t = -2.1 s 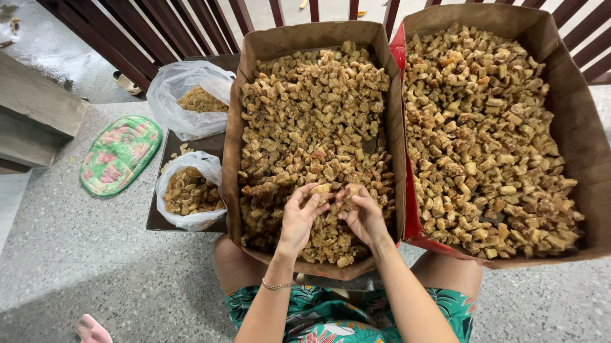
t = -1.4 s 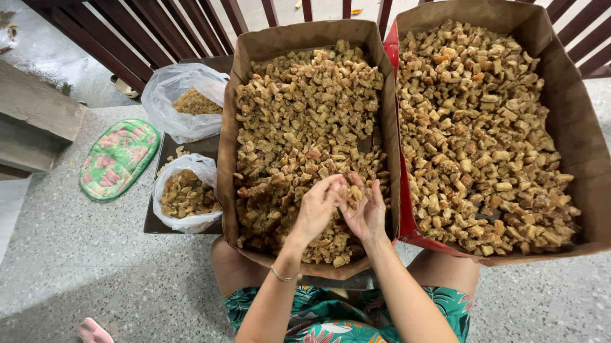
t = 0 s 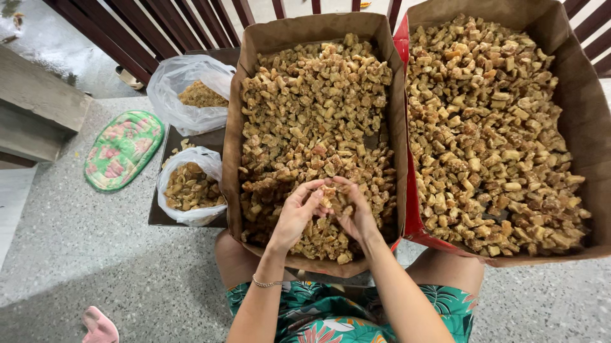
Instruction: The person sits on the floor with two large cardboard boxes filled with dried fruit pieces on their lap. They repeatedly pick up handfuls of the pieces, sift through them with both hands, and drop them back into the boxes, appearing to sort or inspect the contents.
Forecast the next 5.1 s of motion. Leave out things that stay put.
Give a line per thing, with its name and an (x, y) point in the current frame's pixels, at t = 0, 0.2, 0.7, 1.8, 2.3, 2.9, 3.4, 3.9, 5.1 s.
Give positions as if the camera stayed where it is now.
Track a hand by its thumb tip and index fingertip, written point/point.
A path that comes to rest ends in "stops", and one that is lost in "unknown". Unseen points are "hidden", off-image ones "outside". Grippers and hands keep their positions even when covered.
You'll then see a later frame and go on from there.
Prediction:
handful of golden dried pieces: (342, 202) (335, 210) (344, 201) (331, 211) (342, 204) (355, 195) (359, 196) (355, 201) (343, 206)
left hand: (320, 193)/(328, 183) (324, 195)/(322, 192) (328, 202)/(326, 177) (315, 195)/(320, 183) (250, 187)/(248, 183) (261, 186)/(264, 178) (293, 195)/(301, 186) (313, 187)/(312, 176) (325, 193)/(326, 187)
right hand: (355, 185)/(336, 180) (334, 197)/(324, 194) (360, 183)/(342, 182) (338, 193)/(322, 194) (348, 186)/(337, 182) (368, 176)/(355, 170) (371, 178)/(358, 172) (360, 184)/(348, 174) (345, 187)/(340, 185)

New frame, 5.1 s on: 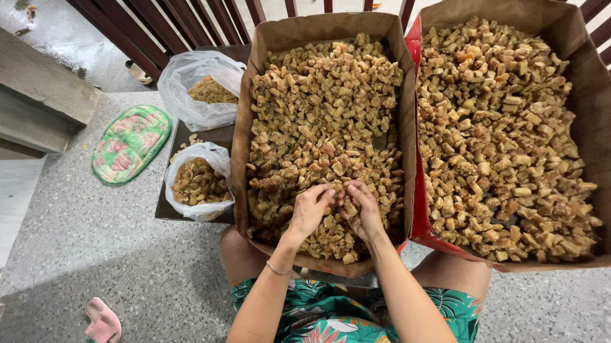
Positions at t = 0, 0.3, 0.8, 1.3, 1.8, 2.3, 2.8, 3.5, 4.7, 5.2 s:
handful of golden dried pieces: (349, 206) (346, 210) (346, 208) (347, 206) (351, 199) (357, 211) (359, 195) (374, 185) (353, 194) (365, 191)
left hand: (332, 192)/(333, 186) (336, 195)/(337, 183) (336, 192)/(339, 182) (321, 186)/(329, 185) (272, 180)/(278, 178) (179, 142)/(176, 142) (212, 148)/(221, 132) (320, 194)/(328, 182) (336, 187)/(347, 160) (291, 173)/(296, 163)
right hand: (352, 187)/(347, 184) (346, 189)/(341, 187) (346, 192)/(343, 187) (348, 193)/(343, 186) (360, 186)/(350, 183) (371, 198)/(360, 194) (375, 172)/(359, 170) (391, 172)/(384, 162) (367, 174)/(343, 167) (380, 171)/(366, 166)

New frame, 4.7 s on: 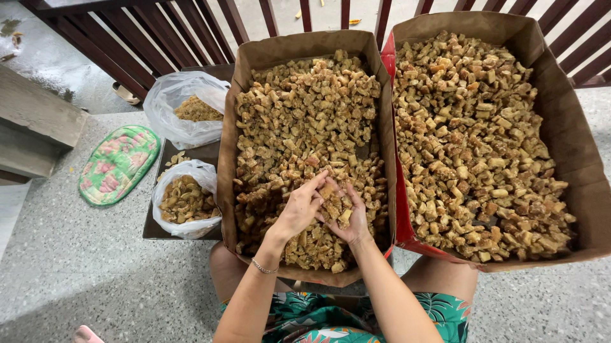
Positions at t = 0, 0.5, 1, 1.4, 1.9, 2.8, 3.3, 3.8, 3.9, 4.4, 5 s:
handful of golden dried pieces: (336, 203) (347, 199) (348, 201) (343, 199) (357, 195) (354, 197) (349, 203) (345, 199) (342, 200) (361, 193) (388, 183)
left hand: (318, 198)/(327, 171) (275, 186)/(279, 176) (303, 198)/(308, 184) (321, 193)/(327, 177) (305, 197)/(308, 187) (318, 205)/(323, 194) (338, 195)/(351, 183) (318, 188)/(316, 174) (317, 187)/(319, 173) (319, 187)/(331, 181) (308, 182)/(313, 179)
right hand: (349, 183)/(325, 177) (360, 180)/(347, 175) (362, 183)/(352, 173) (359, 182)/(343, 170) (375, 183)/(364, 168) (373, 183)/(359, 169) (361, 183)/(343, 170) (366, 181)/(350, 172) (361, 180)/(343, 174) (319, 189)/(321, 178) (407, 162)/(391, 162)

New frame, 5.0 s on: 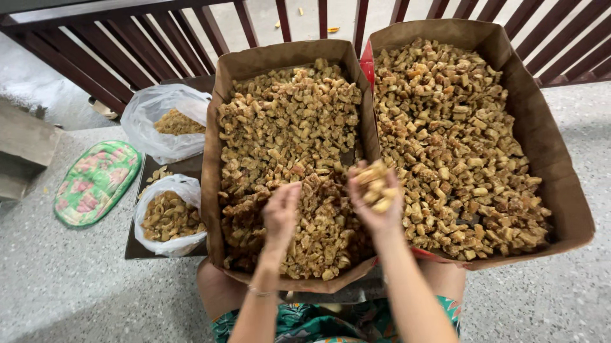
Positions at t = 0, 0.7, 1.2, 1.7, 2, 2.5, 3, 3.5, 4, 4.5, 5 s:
small handful of golden dried pieces: hidden hidden hidden hidden hidden (318, 198) (318, 201) (321, 202) (314, 208) (315, 208) (323, 210)
left hand: (297, 189)/(301, 186) (275, 193)/(259, 176) (288, 205)/(286, 190) (317, 217)/(318, 184) (315, 214)/(309, 182) (290, 197)/(283, 177) (307, 196)/(300, 184) (303, 199)/(307, 189) (307, 200)/(307, 198) (298, 194)/(307, 199) (312, 201)/(315, 196)
right hand: (391, 166)/(376, 166) (423, 121)/(417, 117) (345, 190)/(333, 185) (330, 196)/(317, 191) (326, 199)/(315, 191) (330, 197)/(324, 192) (329, 194)/(317, 188) (333, 191)/(323, 194) (315, 204)/(310, 201) (325, 208)/(310, 196) (327, 196)/(323, 195)

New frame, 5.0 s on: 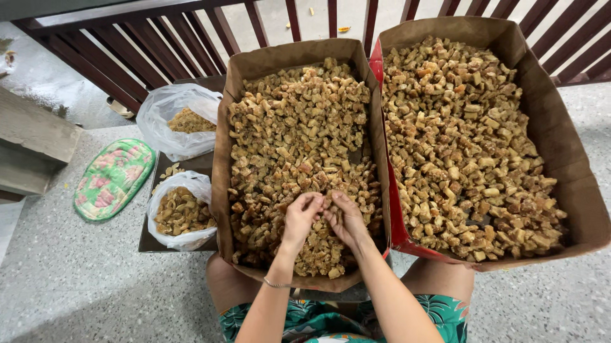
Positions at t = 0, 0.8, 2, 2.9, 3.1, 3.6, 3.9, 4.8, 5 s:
small handful of golden dried pieces: (332, 209) (349, 206) (339, 206) (336, 206) (341, 207) (352, 202) (347, 207) (338, 211) (344, 206)
golden dried chunk: hidden hidden hidden hidden hidden hidden (295, 211) (314, 203) (310, 210)
left hand: (321, 199)/(324, 194) (298, 204)/(298, 191) (319, 183)/(328, 172) (321, 199)/(321, 182) (328, 203)/(326, 182) (292, 237)/(285, 216) (290, 213)/(291, 202) (307, 196)/(321, 191) (305, 199)/(314, 195)
right hand: (336, 194)/(332, 194) (363, 187)/(345, 184) (354, 185)/(328, 183) (344, 192)/(332, 187) (356, 184)/(334, 184) (367, 183)/(353, 179) (359, 185)/(349, 187) (345, 191)/(335, 194) (358, 187)/(343, 183)

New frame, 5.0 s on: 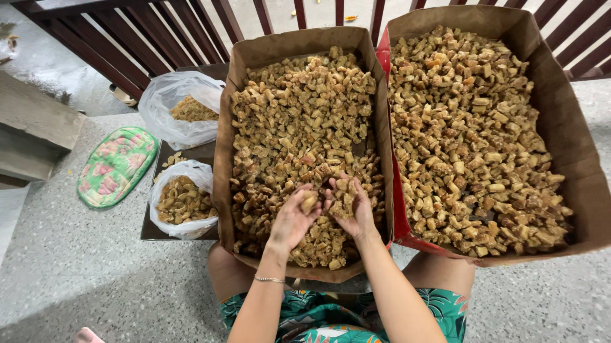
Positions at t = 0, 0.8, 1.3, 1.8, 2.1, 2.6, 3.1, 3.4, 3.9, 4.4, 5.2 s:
few golden dried pieces: hidden hidden hidden (331, 198) (341, 196) (336, 207) (333, 208) (334, 204) (333, 209) (353, 199) (355, 201)
golden dried chunk: (308, 203) (320, 194) hidden hidden hidden hidden hidden hidden hidden hidden hidden
left hand: (303, 192)/(313, 188) (300, 197)/(310, 190) (330, 206)/(320, 183) (326, 205)/(320, 187) (315, 201)/(321, 191) (324, 209)/(321, 183) (315, 191)/(322, 192) (308, 188)/(320, 193) (309, 189)/(322, 192) (303, 173)/(308, 163) (304, 206)/(308, 199)
right hand: (358, 179)/(342, 176) (385, 154)/(380, 160) (370, 183)/(365, 179) (331, 198)/(327, 189) (351, 185)/(340, 186) (339, 192)/(324, 189) (331, 201)/(323, 195) (338, 203)/(330, 191) (331, 201)/(325, 197) (362, 182)/(353, 185) (369, 182)/(356, 182)

